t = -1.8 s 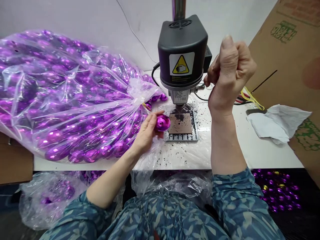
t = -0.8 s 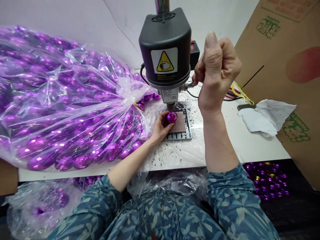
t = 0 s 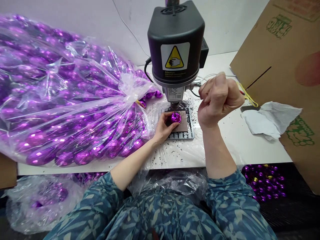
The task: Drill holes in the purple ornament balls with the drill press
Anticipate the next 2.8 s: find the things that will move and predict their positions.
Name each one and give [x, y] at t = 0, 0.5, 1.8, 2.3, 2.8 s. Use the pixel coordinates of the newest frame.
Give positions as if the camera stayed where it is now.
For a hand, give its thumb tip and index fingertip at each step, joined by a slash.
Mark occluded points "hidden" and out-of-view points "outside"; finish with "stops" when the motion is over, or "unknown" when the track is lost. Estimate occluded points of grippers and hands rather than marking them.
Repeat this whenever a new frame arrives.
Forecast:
clear plastic collection bag: [171, 181] [171, 181] [178, 181] [173, 186] [168, 191]
drill press lever with red knob: [211, 91] [208, 98] hidden hidden [205, 62]
left hand: [179, 123]/[172, 114] [179, 122]/[172, 114] [170, 192]/[167, 192] [172, 198]/[165, 202] [121, 192]/[120, 196]
right hand: [220, 75]/[214, 102] [210, 99]/[210, 114] unknown

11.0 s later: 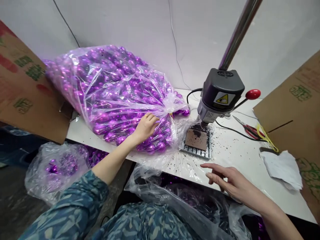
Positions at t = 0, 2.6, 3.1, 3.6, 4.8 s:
large bag of purple balls: [120, 97] [125, 88] [120, 93] [123, 93] [124, 97]
right hand: [205, 173]/[198, 166] [174, 113]/[169, 115] [161, 125]/[161, 118] [166, 137]/[168, 129] [174, 132]/[178, 129]

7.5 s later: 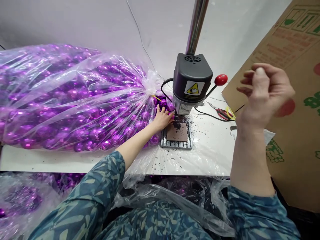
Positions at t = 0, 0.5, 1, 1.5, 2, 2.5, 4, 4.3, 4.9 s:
purple ornament ball: hidden [157, 114] [169, 128] [172, 125] [176, 127] [178, 129] [178, 128] [177, 129] [177, 188]
drill press lever with red knob: [216, 85] [215, 85] [214, 85] [212, 85] [213, 86] [212, 87] [206, 113] [205, 114] hidden
left hand: [173, 120]/[173, 115] [162, 116]/[160, 108] [166, 124]/[167, 123] [173, 125]/[168, 121] [178, 131]/[175, 123] [180, 134]/[176, 125] [180, 135]/[176, 125] [180, 134]/[176, 125] [174, 199]/[178, 186]
right hand: [258, 71]/[252, 67] [229, 61]/[219, 66] unknown

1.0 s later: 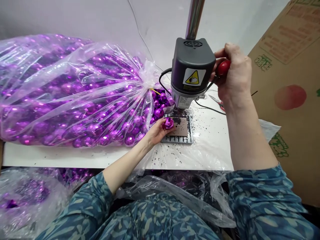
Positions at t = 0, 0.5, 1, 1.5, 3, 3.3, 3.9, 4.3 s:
purple ornament ball: [169, 123] [172, 120] [177, 121] [178, 124] [178, 123] [177, 124] [177, 182] [169, 176]
drill press lever with red knob: [217, 75] [215, 75] [216, 76] [215, 77] [208, 106] [207, 107] hidden hidden
left hand: [166, 119]/[166, 118] [173, 120]/[167, 116] [179, 126]/[175, 118] [180, 129]/[176, 119] [180, 129]/[176, 120] [180, 129]/[176, 120] [174, 193]/[178, 181] [173, 184]/[175, 175]

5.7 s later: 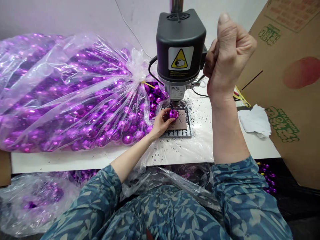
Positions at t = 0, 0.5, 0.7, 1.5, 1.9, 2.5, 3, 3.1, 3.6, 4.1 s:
purple ornament ball: [174, 114] [176, 116] [176, 116] [176, 117] [176, 117] [177, 172] [172, 174] hidden hidden hidden
drill press lever with red knob: [214, 64] [213, 68] [212, 78] [212, 73] [212, 70] [210, 64] [208, 69] [209, 68] [210, 65] [213, 65]
left hand: [175, 118]/[171, 110] [179, 122]/[173, 112] [179, 122]/[173, 112] [179, 122]/[174, 112] [178, 123]/[173, 112] [172, 182]/[178, 180] [172, 187]/[175, 180] [172, 178]/[177, 175] [147, 116]/[152, 116] [156, 110]/[156, 103]
right hand: [238, 15]/[219, 57] [234, 25]/[217, 69] [232, 47]/[214, 85] unknown

